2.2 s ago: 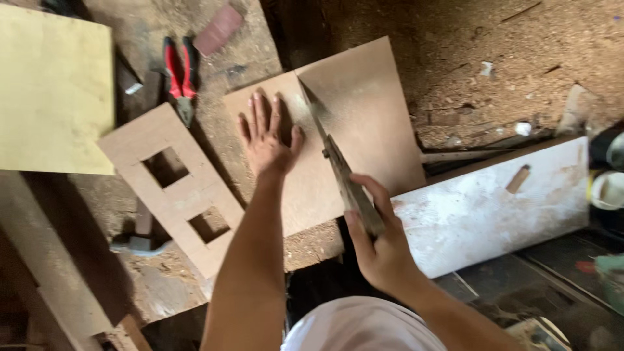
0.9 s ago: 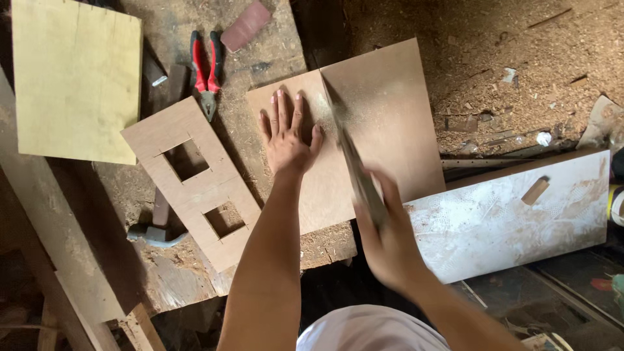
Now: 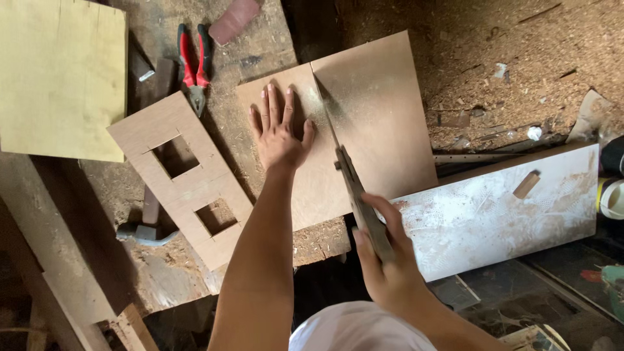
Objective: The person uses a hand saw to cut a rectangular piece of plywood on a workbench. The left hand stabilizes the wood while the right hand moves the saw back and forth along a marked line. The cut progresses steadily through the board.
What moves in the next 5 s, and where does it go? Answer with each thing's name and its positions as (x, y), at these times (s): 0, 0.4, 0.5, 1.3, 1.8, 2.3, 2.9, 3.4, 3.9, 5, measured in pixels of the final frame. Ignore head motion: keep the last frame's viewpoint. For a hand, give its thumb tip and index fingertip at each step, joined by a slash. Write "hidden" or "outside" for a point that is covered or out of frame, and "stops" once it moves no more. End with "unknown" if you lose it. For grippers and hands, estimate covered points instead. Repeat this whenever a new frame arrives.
hand saw with wooden handle: (348, 174) (331, 116) (340, 140) (347, 157) (324, 94) (359, 172) (346, 165) (325, 93) (336, 120) (343, 164)
right hand: (358, 229)/(363, 197) (330, 151)/(335, 116) (342, 177)/(349, 143) (350, 201)/(357, 167) (324, 121)/(329, 86) (372, 225)/(378, 189) (355, 221)/(362, 181) (319, 119)/(324, 82) (343, 155)/(349, 125) (347, 214)/(354, 183)

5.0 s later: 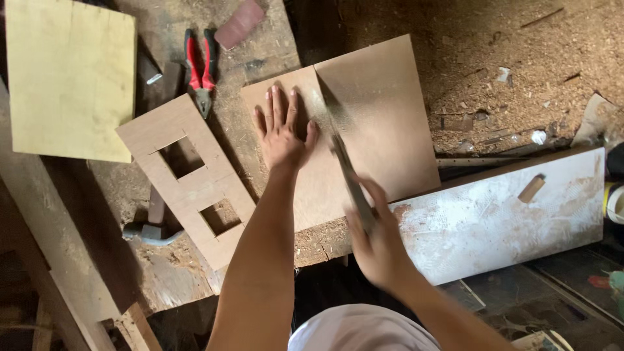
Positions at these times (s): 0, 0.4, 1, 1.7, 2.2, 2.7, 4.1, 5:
hand saw with wooden handle: (344, 161) (324, 113) (345, 135) (355, 158) (355, 174) (326, 90) (324, 107) (352, 140)
right hand: (348, 211)/(355, 180) (327, 146)/(331, 115) (350, 170)/(355, 139) (361, 204)/(365, 172) (361, 232)/(362, 205) (322, 100)/(328, 64) (321, 130)/(327, 88) (351, 175)/(358, 134)

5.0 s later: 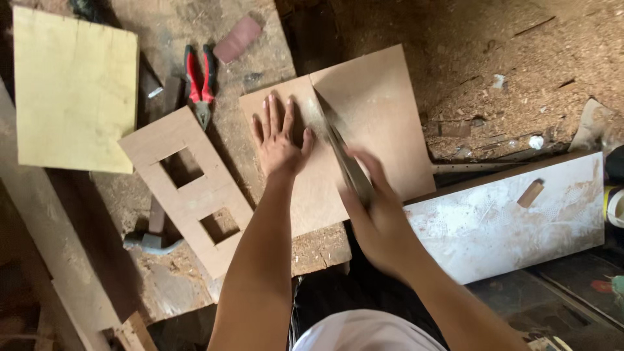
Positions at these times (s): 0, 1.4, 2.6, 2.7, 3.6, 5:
hand saw with wooden handle: (342, 154) (337, 143) (351, 171) (351, 173) (356, 171) (341, 153)
right hand: (342, 187)/(348, 148) (341, 179)/(346, 146) (359, 213)/(365, 180) (358, 212)/(365, 179) (365, 215)/(369, 180) (346, 205)/(349, 197)

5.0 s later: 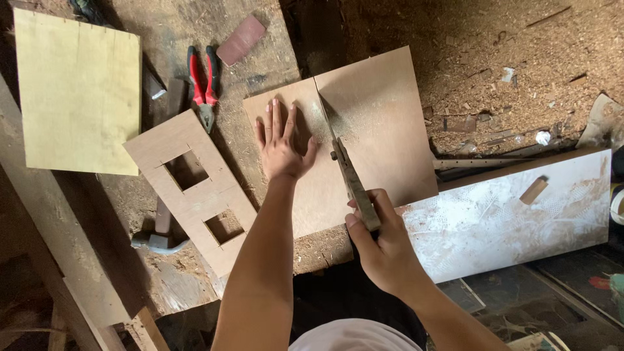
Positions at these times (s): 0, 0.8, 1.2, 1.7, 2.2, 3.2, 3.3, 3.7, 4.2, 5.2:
hand saw with wooden handle: (345, 166) (345, 166) (345, 166) (334, 141) (345, 146) (336, 129) (337, 153) (325, 123) (354, 191) (327, 122)
right hand: (349, 218)/(352, 210) (349, 214)/(352, 206) (352, 207)/(355, 213) (336, 178)/(343, 192) (353, 180)/(349, 176) (341, 155)/(340, 166) (335, 181)/(339, 195) (320, 141)/(320, 145) (364, 237)/(360, 230) (321, 134)/(323, 130)

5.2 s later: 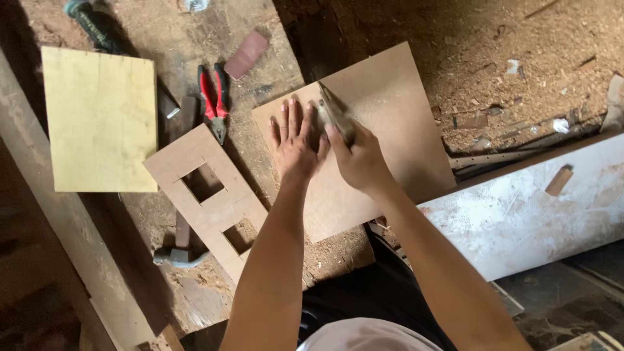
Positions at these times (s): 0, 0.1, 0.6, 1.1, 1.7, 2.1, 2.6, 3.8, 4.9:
hand saw with wooden handle: (333, 113) (342, 132) (340, 122) (378, 192) (360, 185) (330, 110) (363, 167) (361, 175) (352, 157)
right hand: (328, 124)/(331, 123) (342, 157)/(346, 168) (339, 143)/(341, 150) (394, 241)/(393, 234) (365, 232)/(364, 223) (326, 130)/(330, 136) (369, 198)/(366, 189) (369, 217)/(367, 210) (351, 184)/(354, 193)

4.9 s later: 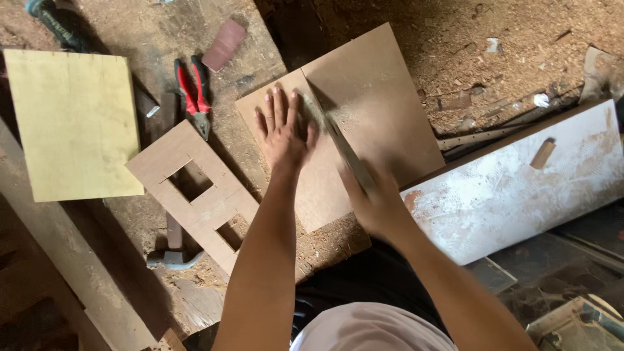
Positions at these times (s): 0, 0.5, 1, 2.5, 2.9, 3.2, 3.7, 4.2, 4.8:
hand saw with wooden handle: (341, 144) (375, 198) (332, 126) (328, 123) (364, 178) (319, 103) (353, 164) (356, 174) (329, 126)
right hand: (343, 172)/(347, 181) (396, 252)/(389, 238) (332, 151)/(339, 165) (328, 148)/(335, 164) (373, 218)/(373, 229) (314, 123)/(318, 139) (358, 201)/(357, 199) (365, 218)/(363, 211) (327, 154)/(337, 166)

